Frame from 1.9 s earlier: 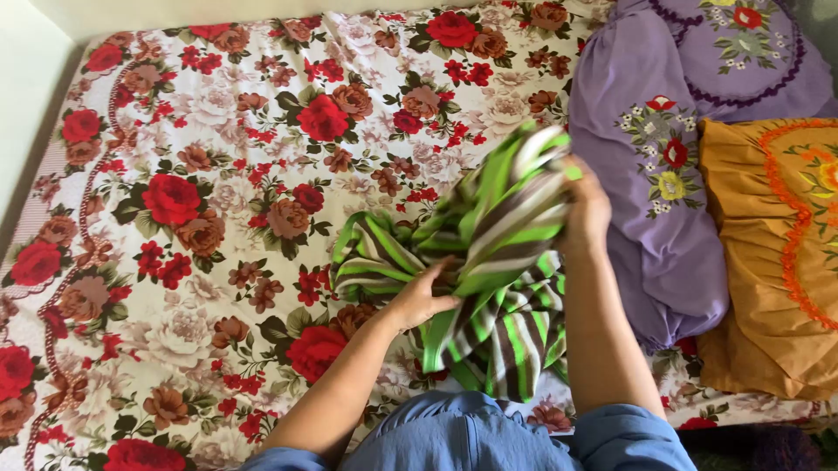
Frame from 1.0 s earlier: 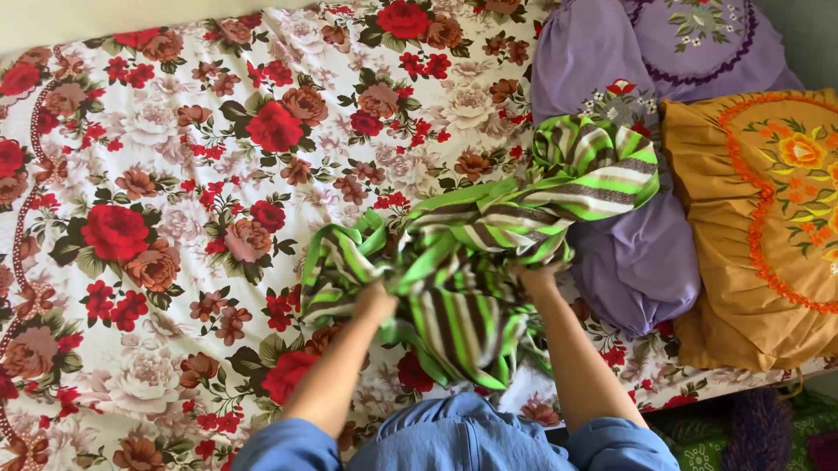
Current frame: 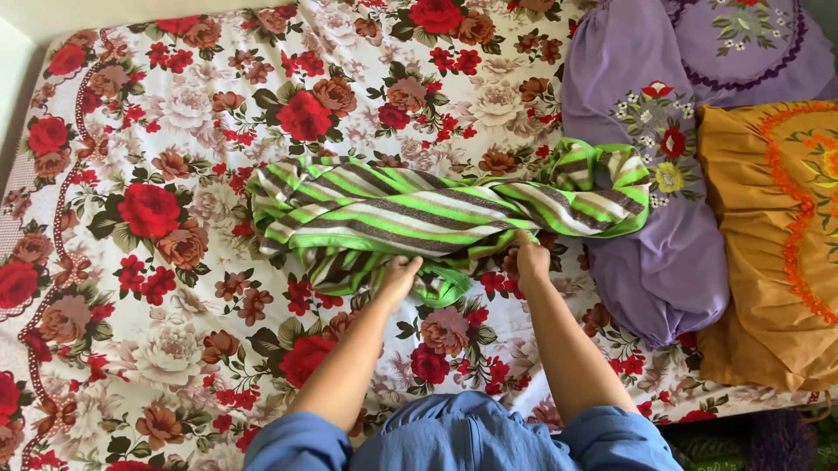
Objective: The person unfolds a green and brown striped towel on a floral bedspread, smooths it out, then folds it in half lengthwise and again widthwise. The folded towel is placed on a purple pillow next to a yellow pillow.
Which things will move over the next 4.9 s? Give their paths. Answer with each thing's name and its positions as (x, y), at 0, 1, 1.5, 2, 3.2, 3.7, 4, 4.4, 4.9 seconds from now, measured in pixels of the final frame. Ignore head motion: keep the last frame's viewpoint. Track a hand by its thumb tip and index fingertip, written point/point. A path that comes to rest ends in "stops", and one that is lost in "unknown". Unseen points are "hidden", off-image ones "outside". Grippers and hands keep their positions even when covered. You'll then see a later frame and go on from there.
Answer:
green and brown striped towel: (432, 216) (432, 227) (384, 229) (392, 239) (375, 241) (375, 248) (433, 259) (454, 281) (398, 250)
left hand: (423, 262)/(417, 267) (335, 192)/(355, 192) (355, 218)/(362, 217) (363, 260)/(374, 246) (422, 237)/(423, 242) (433, 236)/(432, 247) (376, 221)/(378, 222) (343, 235)/(348, 234) (389, 240)/(395, 241)
right hand: (520, 231)/(517, 246) (568, 204)/(574, 220) (431, 271)/(436, 248) (488, 203)/(480, 201) (481, 247)/(491, 234) (487, 247)/(506, 219) (691, 280)/(705, 191) (809, 268)/outside (494, 314)/(496, 313)

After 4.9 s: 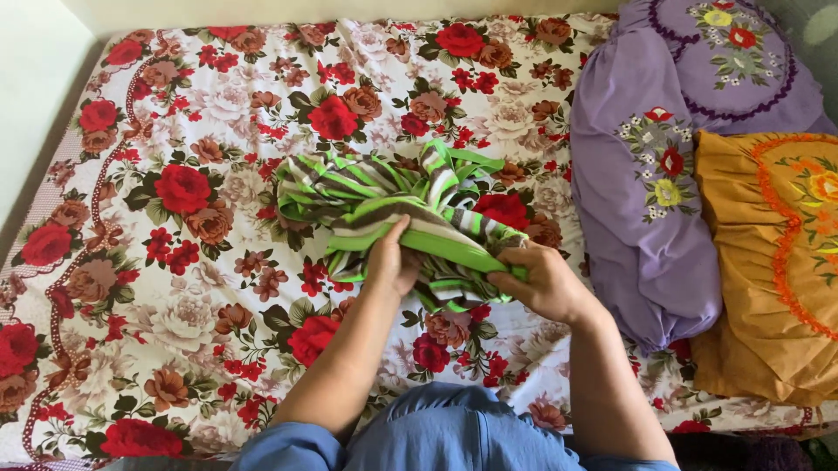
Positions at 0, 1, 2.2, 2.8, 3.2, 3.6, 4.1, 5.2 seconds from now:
green and brown striped towel: (412, 222) (437, 234) (422, 244) (433, 238) (435, 240) (436, 259) stops
left hand: (404, 217)/(409, 222) (412, 213)/(410, 213) (306, 217)/(319, 227) (412, 221)/(413, 213) (421, 230)/(425, 221) (368, 196)/(376, 202) (446, 236)/(451, 226) (445, 236)/(451, 217)
right hand: (496, 278)/(498, 278) (465, 289)/(479, 288) (465, 382)/(473, 384) (410, 290)/(433, 266) (421, 274)/(443, 271) (413, 330)/(431, 323) (463, 271)/(461, 208) (456, 210)/(452, 195)

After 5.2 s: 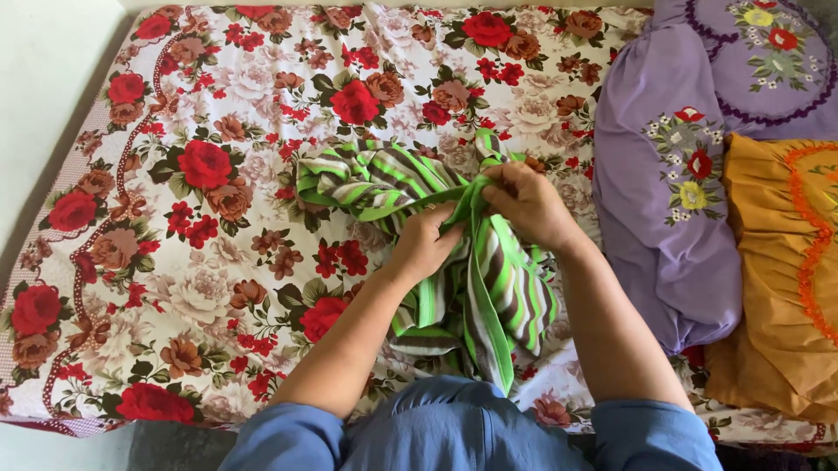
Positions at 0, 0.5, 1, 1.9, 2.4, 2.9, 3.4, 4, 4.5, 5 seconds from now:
green and brown striped towel: (458, 249) (489, 207) (524, 201) (551, 197) (536, 197) (508, 216) (472, 211) (439, 230) (431, 227) (428, 220)
left hand: (466, 222)/(473, 204) (407, 258)/(402, 260) (373, 253)/(392, 255) (354, 195)/(351, 191) (297, 208)/(304, 196) (544, 174)/(518, 138) (427, 246)/(443, 247) (303, 306)/(304, 304) (270, 309)/(278, 317) (308, 281)/(314, 292)
right hand: (480, 196)/(477, 181) (697, 27)/(689, 29) (810, 82)/(804, 70) (816, 122)/(804, 115) (812, 98)/(807, 98) (549, 127)/(542, 117) (485, 245)/(489, 238) (568, 215)/(580, 197) (514, 217)/(517, 223) (539, 186)/(533, 186)

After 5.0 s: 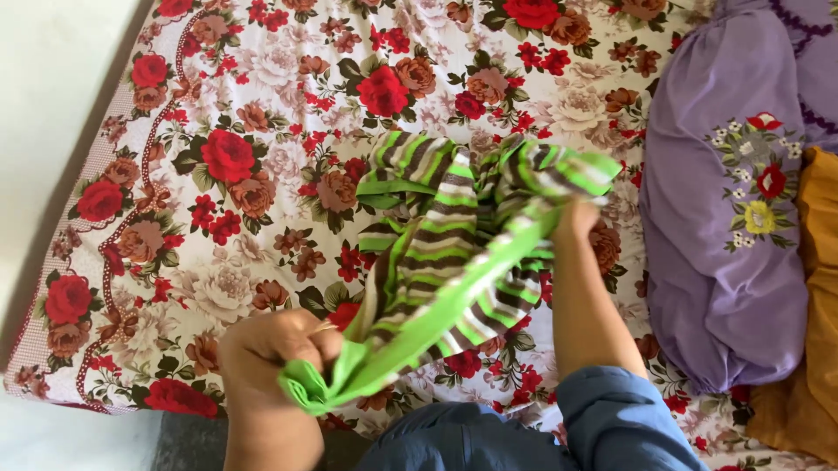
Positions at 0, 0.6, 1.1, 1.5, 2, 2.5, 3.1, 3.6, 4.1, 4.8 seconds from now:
green and brown striped towel: (452, 249) (450, 256) (447, 237) (524, 152) (543, 224) (524, 241) (514, 239) (536, 250) (513, 250) (511, 247)
left hand: (312, 377)/(320, 379) (334, 427)/(367, 415) (297, 445)/(335, 449) (273, 238)/(283, 215) (282, 232)/(273, 225) (299, 275)/(295, 269) (278, 260)/(282, 257) (290, 266)/(283, 266) (331, 320)/(319, 320) (453, 309)/(457, 303)
right hand: (575, 199)/(568, 199) (426, 207)/(454, 210) (453, 192)/(462, 197) (832, 24)/(790, 12) (670, 273)/(661, 278) (661, 322)/(641, 315) (680, 306)/(657, 300) (737, 317)/(737, 287) (648, 315)/(642, 314) (631, 301)/(633, 299)

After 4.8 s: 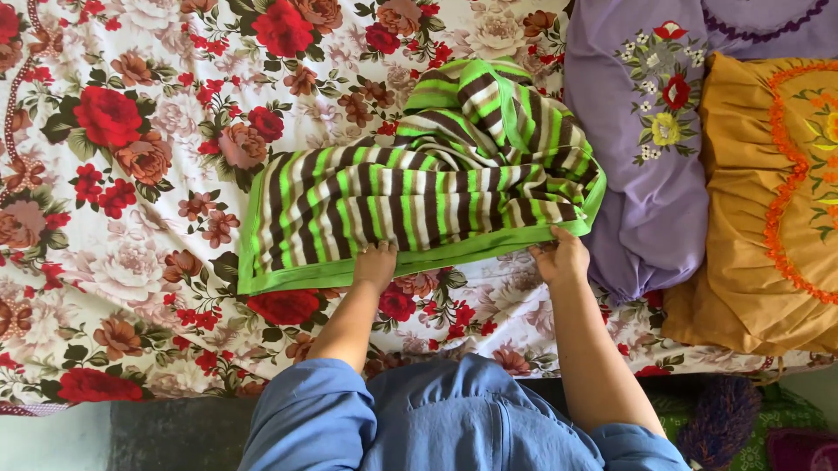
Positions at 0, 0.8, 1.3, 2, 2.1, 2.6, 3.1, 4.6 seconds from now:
green and brown striped towel: (439, 190) (428, 193) (401, 216) (456, 183) (453, 197) (417, 209) (395, 203) (400, 150)
left hand: (388, 260)/(391, 253) (454, 234)/(458, 233) (315, 305)/(328, 278) (200, 261)/(215, 222) (216, 279)/(234, 248) (300, 261)/(310, 246) (321, 245)/(326, 237) (139, 136)/(138, 137)
right hand: (555, 229)/(558, 227) (493, 234)/(490, 218) (486, 195)/(476, 194) (650, 120)/(754, 118) (623, 165)/(663, 167) (553, 153)/(559, 143) (434, 170)/(438, 166) (676, 61)/(678, 73)

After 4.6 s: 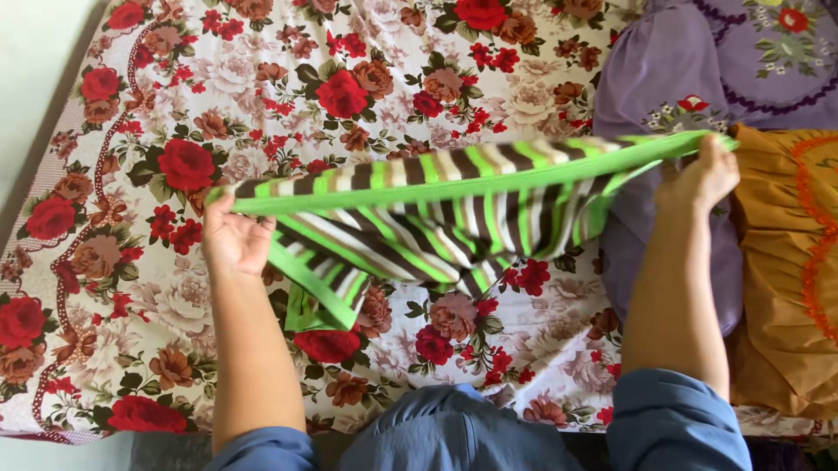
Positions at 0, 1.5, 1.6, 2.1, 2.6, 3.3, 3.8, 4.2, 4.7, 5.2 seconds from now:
green and brown striped towel: (452, 209) (459, 43) (470, 93) (394, 174) (387, 224) (368, 232) (371, 231) (362, 228) (416, 215) (444, 199)
left hand: (233, 194)/(230, 194) (52, 14)/outside (116, 116)/(125, 103) (467, 287)/(473, 236) (403, 393)/(407, 399) (384, 338)/(367, 331) (421, 321)/(417, 316) (423, 315)/(417, 310) (415, 326)/(409, 308) (426, 287)/(437, 278)

